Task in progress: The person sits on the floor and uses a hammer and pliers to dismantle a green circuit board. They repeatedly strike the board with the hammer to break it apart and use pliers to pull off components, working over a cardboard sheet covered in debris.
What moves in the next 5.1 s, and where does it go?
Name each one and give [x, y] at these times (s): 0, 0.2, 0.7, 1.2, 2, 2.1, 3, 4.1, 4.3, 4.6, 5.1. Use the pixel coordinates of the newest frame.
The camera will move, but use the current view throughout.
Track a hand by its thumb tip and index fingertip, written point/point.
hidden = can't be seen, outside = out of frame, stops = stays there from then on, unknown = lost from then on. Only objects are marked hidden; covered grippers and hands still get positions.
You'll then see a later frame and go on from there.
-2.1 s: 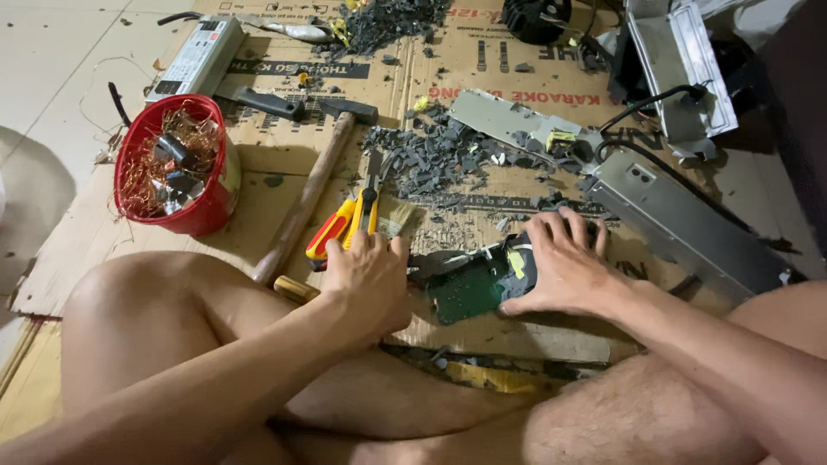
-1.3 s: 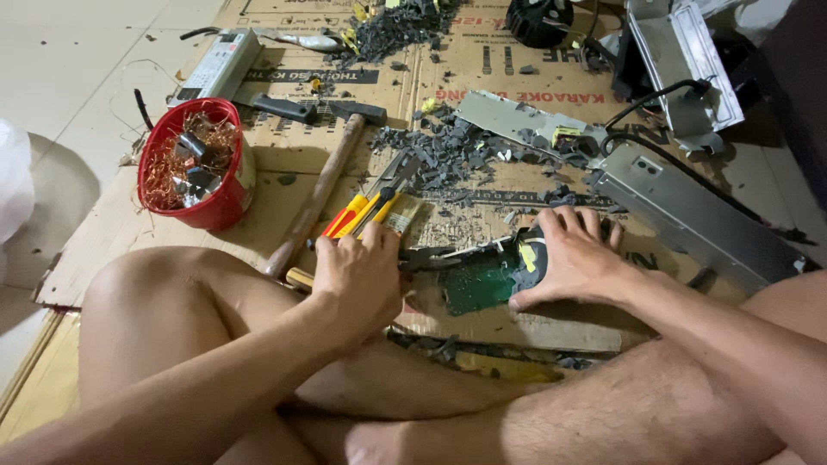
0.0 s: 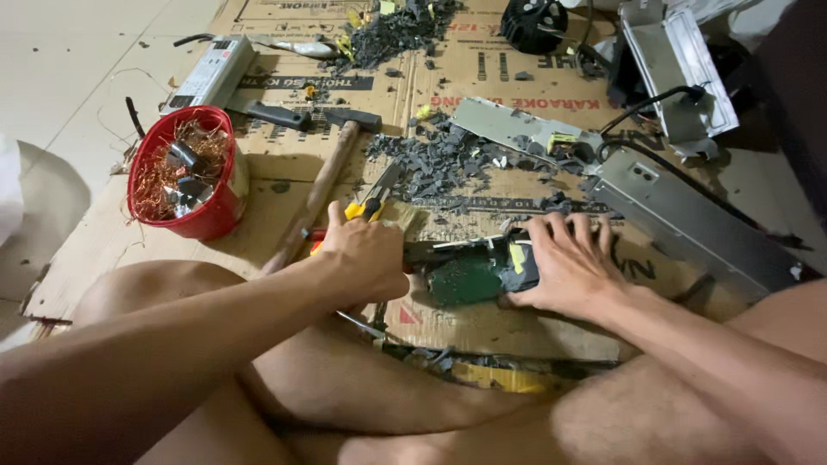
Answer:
green circuit board with grey potting: [491, 270] [488, 277] [485, 283] [489, 294] [488, 296] [480, 290] [487, 271] [490, 277] [499, 251] stops
red and black handled pliers: [406, 256] [385, 273] [368, 281] [379, 252] [401, 277] [389, 271] [417, 242] [385, 235] [358, 227] [346, 232] [346, 232]
left hand: [396, 278]/[387, 261] [400, 293]/[379, 280] [375, 317]/[371, 294] [407, 285]/[408, 254] [408, 302]/[399, 280] [407, 291]/[392, 275] [404, 268]/[398, 247] [373, 257]/[363, 243] [365, 248]/[350, 224] [346, 292]/[333, 289] [371, 296]/[353, 283]
right hand: [511, 300]/[532, 235] [519, 308]/[524, 238] [510, 314]/[521, 248] [543, 284]/[520, 258] [520, 280]/[514, 255] [514, 279]/[516, 250] [539, 248]/[525, 244] [521, 293]/[514, 244] [510, 289]/[534, 234] [500, 285]/[531, 218] [502, 286]/[524, 226]

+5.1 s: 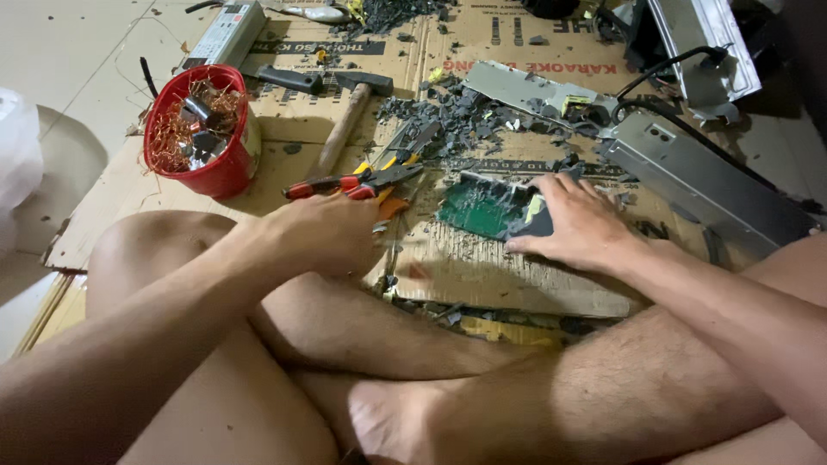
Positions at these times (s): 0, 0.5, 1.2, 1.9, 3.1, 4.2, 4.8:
green circuit board with grey potting: [504, 211] [497, 221] [516, 220] [500, 222] [492, 226] [494, 237] [486, 234]
left hand: [380, 246]/[362, 236] [455, 249]/[461, 244] [485, 243]/[485, 243] [450, 236]/[450, 235] [436, 217]/[428, 217] [471, 193]/[457, 203] [469, 202]/[451, 215]
right hand: [510, 244]/[534, 186] [542, 235]/[521, 202] [482, 255]/[515, 211] [500, 257]/[523, 204] [532, 240]/[517, 210] [467, 263]/[482, 214] [479, 261]/[488, 214]

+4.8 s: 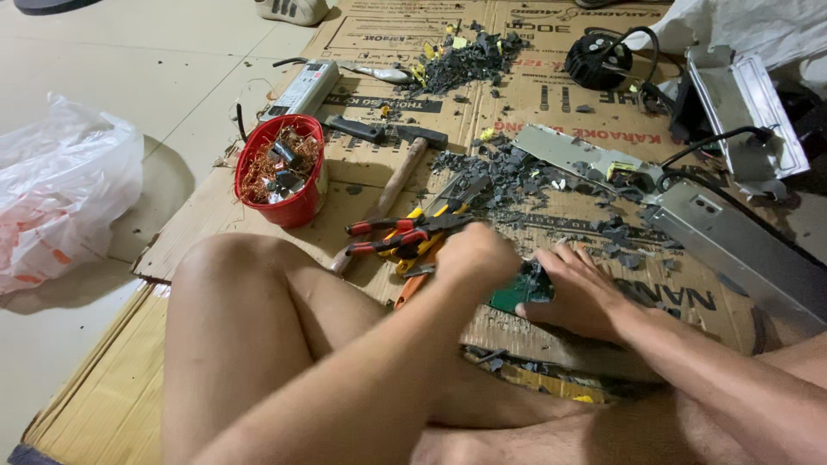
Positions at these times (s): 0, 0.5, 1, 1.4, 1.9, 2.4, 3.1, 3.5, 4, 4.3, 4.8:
green circuit board with grey potting: [527, 287] [529, 288] [526, 288] [520, 286] [525, 285] [520, 285] [531, 286] [546, 292] [544, 292] [540, 296] [541, 289]
left hand: [515, 256]/[495, 265] [495, 277]/[490, 287] [497, 282]/[496, 290] [503, 242]/[499, 242] [490, 266]/[485, 274] [497, 239]/[496, 244] [491, 271]/[481, 274] [505, 276]/[506, 284] [513, 280]/[518, 288] [522, 269]/[510, 276] [507, 290]/[508, 300]
right hand: [519, 312]/[530, 267] [553, 305]/[535, 266] [518, 312]/[535, 268] [510, 311]/[533, 262] [541, 288]/[537, 265] [513, 306]/[536, 267] [525, 283]/[547, 267] [597, 303]/[571, 285] [522, 335]/[555, 270] [531, 335]/[554, 277] [593, 303]/[563, 277]

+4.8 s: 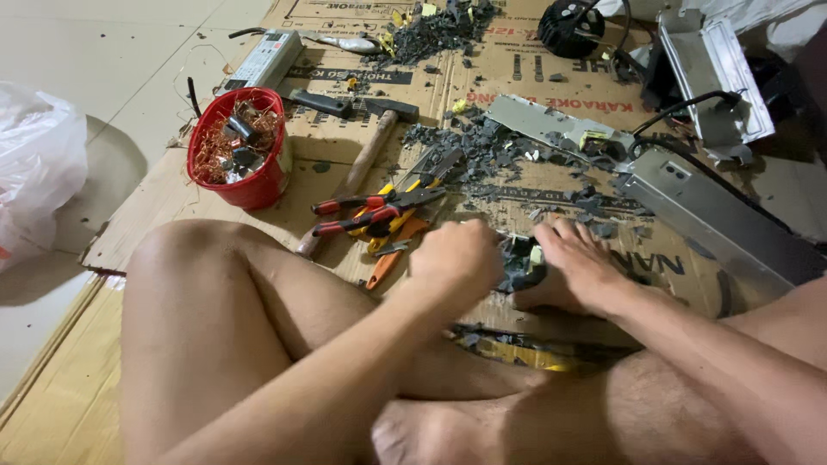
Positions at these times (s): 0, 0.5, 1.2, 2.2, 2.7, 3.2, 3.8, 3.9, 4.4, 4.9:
green circuit board with grey potting: [517, 261] [512, 259] [508, 259] [510, 254] [512, 256] [510, 252] [512, 255] [511, 254] [510, 230] [514, 234]
left hand: [481, 262]/[483, 272] [474, 281]/[477, 281] [482, 271]/[492, 293] [491, 284]/[494, 293] [493, 261]/[498, 280] [508, 270]/[517, 282] [484, 287]/[488, 284] [480, 280]/[482, 279] [502, 283]/[505, 295] [493, 255]/[488, 263]
right hand: [568, 272]/[537, 248] [508, 304]/[536, 245] [517, 293]/[531, 244] [555, 271]/[534, 245] [536, 280]/[536, 244] [536, 281]/[533, 243] [521, 290]/[539, 244] [532, 282]/[534, 240] [536, 271]/[535, 234] [542, 275]/[535, 232]

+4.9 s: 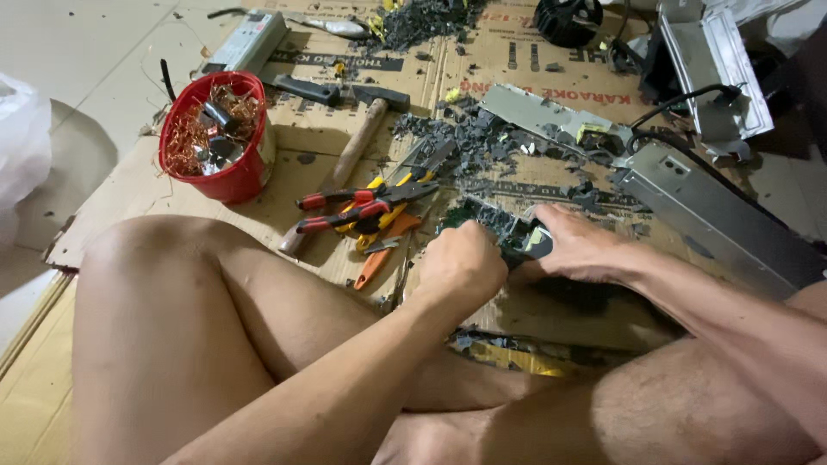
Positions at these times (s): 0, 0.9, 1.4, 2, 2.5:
left hand: [489, 256]/[483, 263] [489, 250]/[485, 258] [486, 246]/[480, 258] [490, 242]/[482, 257] [508, 255]/[492, 257]
right hand: [539, 276]/[531, 231] [538, 269]/[533, 222] [570, 254]/[535, 234] [526, 272]/[535, 234] [556, 247]/[530, 233]

